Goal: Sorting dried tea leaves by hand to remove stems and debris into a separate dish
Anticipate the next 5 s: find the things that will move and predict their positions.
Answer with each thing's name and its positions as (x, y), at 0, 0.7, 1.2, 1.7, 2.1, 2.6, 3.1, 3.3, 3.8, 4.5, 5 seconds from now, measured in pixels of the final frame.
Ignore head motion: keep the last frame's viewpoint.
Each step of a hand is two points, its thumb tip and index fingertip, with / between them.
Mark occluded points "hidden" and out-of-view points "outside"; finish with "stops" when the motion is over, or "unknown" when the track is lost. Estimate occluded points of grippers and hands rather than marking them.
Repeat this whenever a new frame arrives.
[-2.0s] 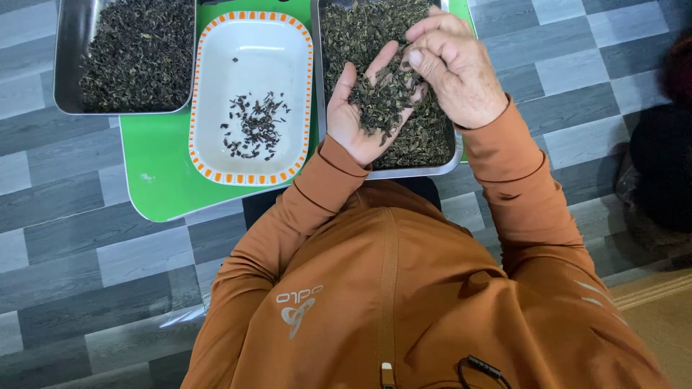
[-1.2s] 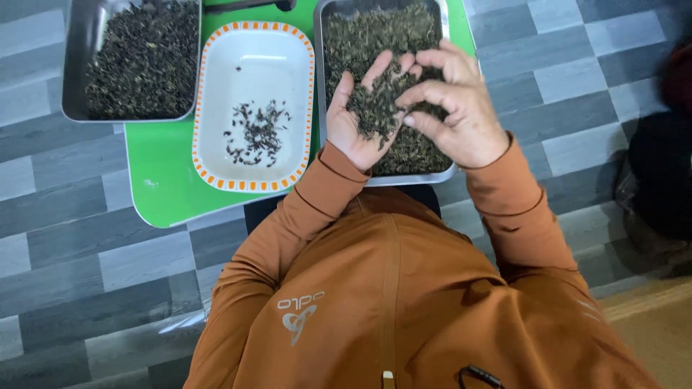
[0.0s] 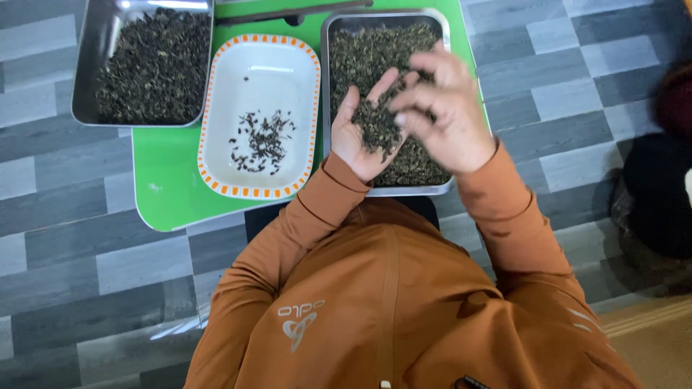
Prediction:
handful of dried tea leaves: (377, 123) (375, 120) (369, 121) (378, 125) (382, 121) (382, 121) (376, 127) (379, 125) (379, 117) (380, 121) (402, 108)
left hand: (355, 85)/(395, 70) (354, 83)/(396, 68) (356, 88)/(383, 87) (356, 88)/(395, 74) (357, 89)/(392, 74) (356, 88)/(394, 74) (358, 88)/(396, 91) (356, 88)/(396, 86) (349, 85)/(387, 72) (366, 89)/(392, 75) (396, 66)/(399, 42)
right hand: (393, 113)/(396, 107) (383, 129)/(391, 122) (376, 133)/(374, 128) (387, 103)/(393, 101) (418, 65)/(411, 79) (395, 82)/(401, 93) (379, 138)/(380, 116) (386, 112)/(391, 100) (392, 151)/(386, 137) (383, 118)/(389, 94) (437, 94)/(395, 99)

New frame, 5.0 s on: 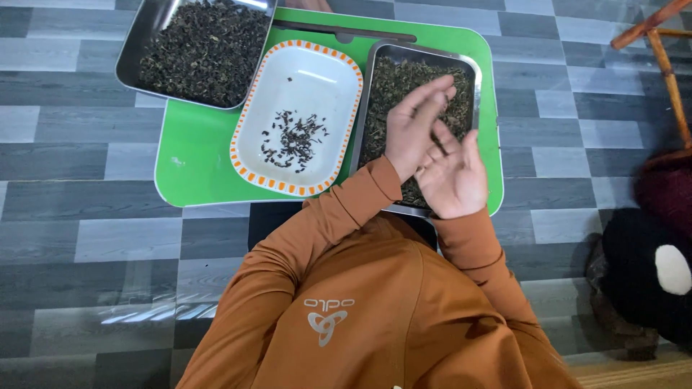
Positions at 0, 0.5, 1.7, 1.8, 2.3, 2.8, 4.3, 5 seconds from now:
handful of dried tea leaves: (433, 136) (459, 128) (411, 127) (411, 128) (412, 130) (415, 127) stops
left hand: (442, 98)/(448, 78) (452, 112)/(438, 55) (399, 94)/(436, 85) (399, 95)/(436, 86) (398, 96)/(433, 90) (401, 94)/(427, 98) (403, 91)/(441, 85) (405, 94)/(435, 83)
right hand: (475, 130)/(433, 126) (487, 108)/(465, 99) (434, 148)/(439, 135) (432, 145)/(435, 138) (444, 117)/(450, 117) (430, 92)/(430, 83) (429, 128)/(432, 125) (431, 108)/(437, 102)

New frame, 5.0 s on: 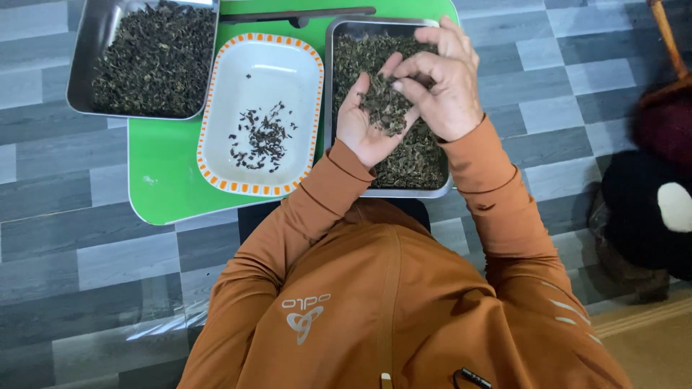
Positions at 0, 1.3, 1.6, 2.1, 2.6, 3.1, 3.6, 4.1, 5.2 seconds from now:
handful of dried tea leaves: (385, 104) (385, 100) (383, 104) (388, 104) (386, 111) stops
left hand: (368, 73)/(397, 56) (366, 70)/(398, 51) (367, 71)/(399, 57) (369, 70)/(403, 52) (374, 72)/(407, 59) (378, 75)/(409, 68) (377, 75)/(408, 66) (378, 75)/(411, 68) (376, 72)/(413, 62)
right hand: (396, 84)/(400, 76) (408, 101)/(408, 97) (389, 115)/(382, 102) (411, 102)/(413, 98) (405, 106)/(388, 90) (411, 108)/(395, 99) (413, 109)/(393, 102) (412, 105)/(412, 95) (413, 107)/(408, 97)

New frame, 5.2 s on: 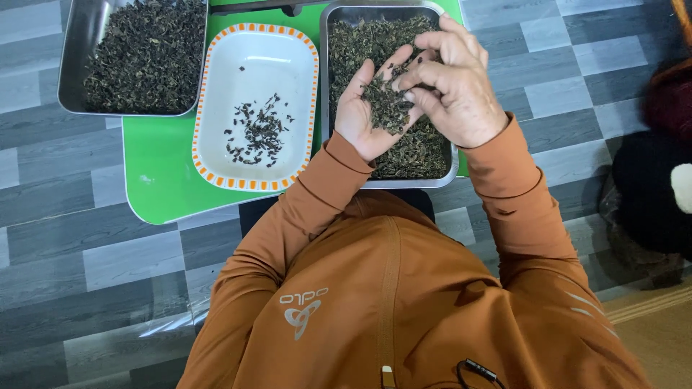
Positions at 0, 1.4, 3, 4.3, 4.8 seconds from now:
handful of dried tea leaves: (386, 104) (384, 104) (382, 96) (390, 84) (384, 81)
left hand: (371, 59)/(409, 48) (369, 60)/(415, 61) (372, 61)/(397, 46) stops
right hand: (411, 95)/(404, 85) (399, 115)/(394, 103) unknown

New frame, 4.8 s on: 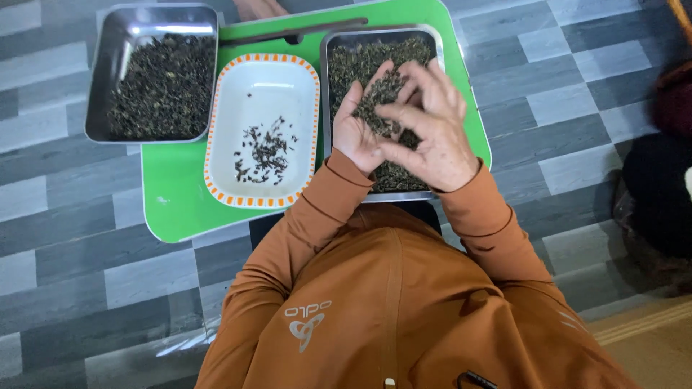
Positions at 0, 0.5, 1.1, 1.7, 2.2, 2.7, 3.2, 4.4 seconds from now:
handful of dried tea leaves: (379, 103) (383, 101) (385, 105) (379, 106) (374, 116) (374, 120) (375, 114) (381, 105)
left hand: (356, 84)/(391, 67) (359, 85)/(396, 66) (357, 82)/(392, 60) (355, 84)/(391, 63) (358, 84)/(396, 68) (364, 91)/(383, 83) (346, 87)/(395, 75) (342, 87)/(384, 66)
right hand: (377, 152)/(378, 115) (371, 160)/(367, 114) (397, 170)/(394, 139) (386, 173)/(388, 111) (383, 160)/(385, 96) (418, 141)/(423, 109) (372, 118)/(382, 103) (396, 119)/(398, 111)

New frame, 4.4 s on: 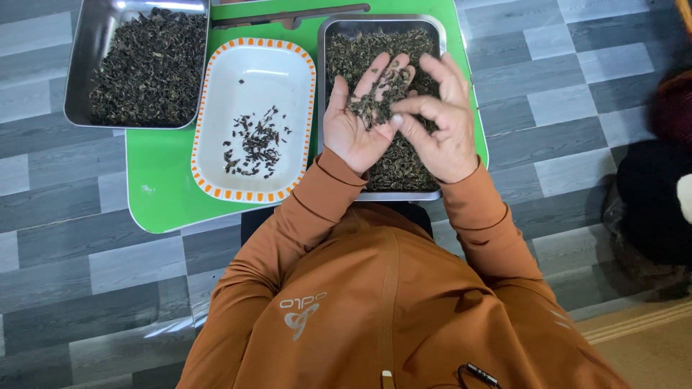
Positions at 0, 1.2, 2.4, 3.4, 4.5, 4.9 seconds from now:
handful of dried tea leaves: (381, 97) (386, 112) (373, 114) hidden hidden (384, 108)
left hand: (340, 76)/(385, 55) (344, 76)/(400, 65) (344, 75)/(398, 73) (347, 76)/(379, 87) (360, 83)/(382, 77) (350, 72)/(397, 56)
right hand: (395, 114)/(397, 106) (409, 79)/(400, 87) (379, 123)/(382, 119) (367, 105)/(381, 123) (272, 90)/(274, 92) (409, 68)/(402, 70)

